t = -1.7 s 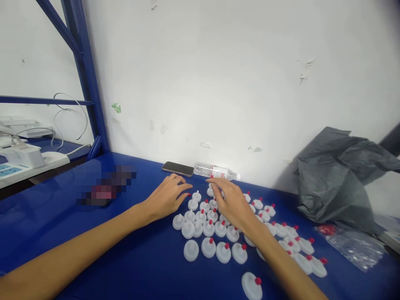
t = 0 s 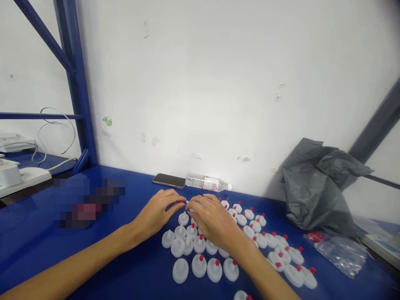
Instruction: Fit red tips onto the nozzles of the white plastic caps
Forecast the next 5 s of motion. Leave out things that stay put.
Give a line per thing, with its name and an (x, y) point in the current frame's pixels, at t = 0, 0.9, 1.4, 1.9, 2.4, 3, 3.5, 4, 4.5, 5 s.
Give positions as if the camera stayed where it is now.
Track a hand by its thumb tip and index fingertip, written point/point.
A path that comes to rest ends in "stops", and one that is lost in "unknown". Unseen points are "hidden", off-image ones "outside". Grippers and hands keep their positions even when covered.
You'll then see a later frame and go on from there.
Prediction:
white plastic cap: (188, 206) (192, 206) (191, 209) (182, 187) (176, 206) stops
white plastic cap: (184, 218) (184, 218) (184, 218) (184, 218) (184, 218) (188, 211) (189, 214) (188, 210) (186, 206) (192, 206)
red nozzle tip: (184, 202) (184, 205) (184, 208) (175, 187) (176, 199) stops
left hand: (183, 203)/(187, 203) (186, 207)/(186, 210) (186, 209)/(185, 219) (178, 188)/(179, 187) (173, 198)/(179, 195) (154, 200)/(157, 202) (160, 194)/(162, 197) (187, 204)/(187, 204) stops
right hand: (193, 213)/(188, 212) (193, 211)/(193, 216) (195, 212)/(184, 209) (193, 209)/(190, 204) (183, 232)/(181, 219) (185, 220)/(182, 212) (187, 221)/(184, 215) (190, 218)/(186, 215) (191, 218)/(184, 215) (196, 213)/(189, 214)

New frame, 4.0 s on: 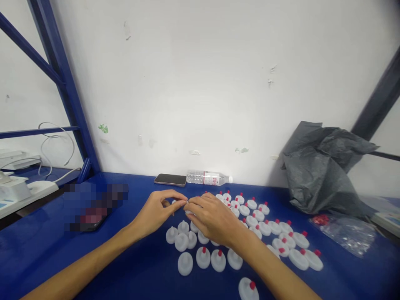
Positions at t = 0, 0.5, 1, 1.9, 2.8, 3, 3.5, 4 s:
white plastic cap: (188, 207) (186, 203) (191, 202) (188, 205) (188, 202) (185, 205) (182, 214) (182, 214)
left hand: (185, 201)/(187, 201) (186, 199)/(187, 200) (187, 202)/(187, 202) (182, 208)/(180, 208) (184, 200)/(181, 201) (183, 199)/(183, 200) (172, 190)/(171, 196) (164, 203)/(161, 204)
right hand: (190, 214)/(186, 212) (191, 214)/(184, 212) (195, 208)/(189, 210) (202, 211)/(191, 220) (192, 208)/(194, 215) (199, 200)/(202, 205) (186, 226)/(186, 230) (185, 233)/(176, 232)

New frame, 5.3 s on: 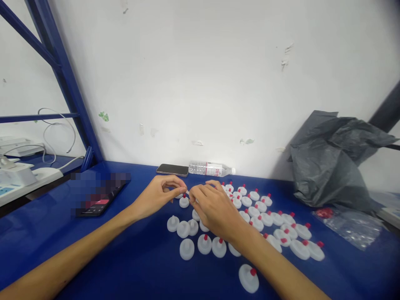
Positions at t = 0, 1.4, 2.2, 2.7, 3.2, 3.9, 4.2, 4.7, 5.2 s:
white plastic cap: (189, 194) (192, 196) (184, 201) stops
white plastic cap: (193, 227) (193, 227) (193, 227) (193, 227) (193, 225) (197, 196) (200, 198) (200, 198) (197, 194)
left hand: (189, 189)/(187, 192) (187, 191)/(185, 205) (182, 195)/(181, 200) (166, 192)/(161, 193) (170, 191)/(167, 195) (187, 193)/(189, 191) (189, 195)/(192, 195) (190, 197)/(192, 197) (190, 193)/(189, 193)
right hand: (194, 198)/(191, 203) (195, 199)/(196, 213) (201, 205)/(191, 206) (192, 224)/(199, 223) (196, 217)/(200, 222) (197, 199)/(203, 204) (193, 199)/(196, 198) (192, 199)/(195, 198) (194, 199)/(192, 195)

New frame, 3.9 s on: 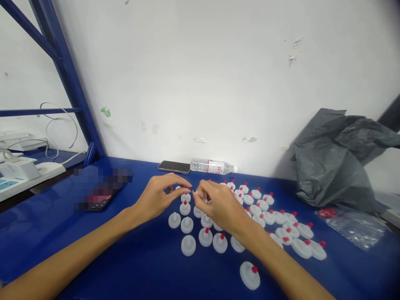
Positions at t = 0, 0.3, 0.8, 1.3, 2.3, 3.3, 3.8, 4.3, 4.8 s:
red nozzle tip: hidden (191, 193) (192, 194) (193, 189) (187, 192) (193, 184) (196, 181) (191, 187) (191, 187)
left hand: (189, 190)/(191, 188) (191, 192)/(193, 192) (192, 194)/(194, 194) (192, 190)/(191, 190) (190, 191)/(188, 202) (190, 190)/(190, 198) (165, 179)/(162, 183) (168, 191)/(163, 189) (165, 192)/(163, 194)
right hand: (199, 196)/(205, 201) (195, 196)/(198, 195) (194, 196)/(197, 195) (196, 196)/(194, 192) (193, 200)/(192, 200) (195, 195)/(191, 197) (202, 192)/(193, 188) (195, 201)/(188, 190) (195, 201)/(190, 195)

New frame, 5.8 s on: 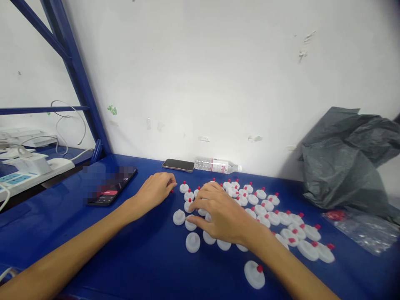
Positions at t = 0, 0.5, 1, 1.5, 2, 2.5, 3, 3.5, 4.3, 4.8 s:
white plastic cap: (191, 223) (199, 192) (204, 191) (201, 192) (199, 192) (198, 191) (198, 192) (195, 215) (193, 219) (192, 222)
white plastic cap: (179, 217) (179, 217) (179, 217) (179, 217) (179, 217) (179, 217) (179, 217) (179, 217) (183, 211) (198, 192)
red nozzle tip: hidden (184, 175) (195, 186) (193, 191) (191, 187) (190, 187) (191, 186) (191, 211) (192, 214) (193, 216)
left hand: (175, 183)/(173, 188) (186, 175)/(182, 182) (195, 187)/(198, 188) (196, 191)/(197, 191) (194, 187)/(193, 191) (193, 186)/(191, 191) (183, 169)/(187, 176) (172, 190)/(174, 187) (184, 178)/(186, 179) (191, 182)/(194, 183)
right hand: (188, 220)/(190, 215) (199, 195)/(196, 194) (202, 192)/(201, 188) (200, 197)/(196, 186) (199, 195)/(194, 183) (197, 194)/(192, 184) (198, 192)/(191, 185) (191, 215)/(192, 214) (180, 221)/(177, 212) (199, 195)/(191, 194)

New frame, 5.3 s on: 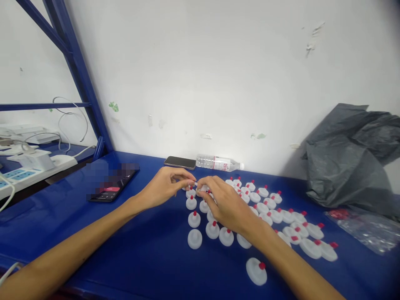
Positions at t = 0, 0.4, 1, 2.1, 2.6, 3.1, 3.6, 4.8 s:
white plastic cap: (195, 238) (195, 238) (195, 238) (195, 238) (195, 238) (195, 238) (198, 243) (205, 186)
red nozzle tip: hidden hidden hidden hidden hidden (197, 226) (198, 233) (198, 185)
left hand: (195, 181)/(196, 183) (197, 185)/(196, 187) (196, 184)/(198, 185) (178, 184)/(173, 188) (191, 187)/(197, 186) (196, 230)/(204, 235) (200, 241)/(208, 245) (198, 186)/(201, 185)
right hand: (202, 192)/(197, 191) (204, 192)/(205, 199) (204, 190)/(205, 188) (222, 178)/(218, 176) (221, 178)/(217, 175) (221, 177)/(217, 182) (219, 179)/(217, 185) (202, 193)/(198, 175)

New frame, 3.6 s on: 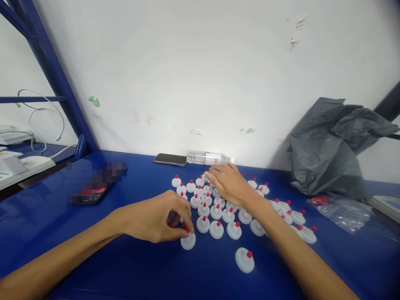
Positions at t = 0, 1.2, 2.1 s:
white plastic cap: (188, 240) (194, 182) (171, 181)
red nozzle tip: (187, 230) (187, 182) hidden
left hand: (188, 238)/(197, 241) (187, 183)/(190, 182) (168, 175)/(166, 181)
right hand: (208, 175)/(208, 181) (191, 189)/(186, 172) (226, 158)/(219, 159)

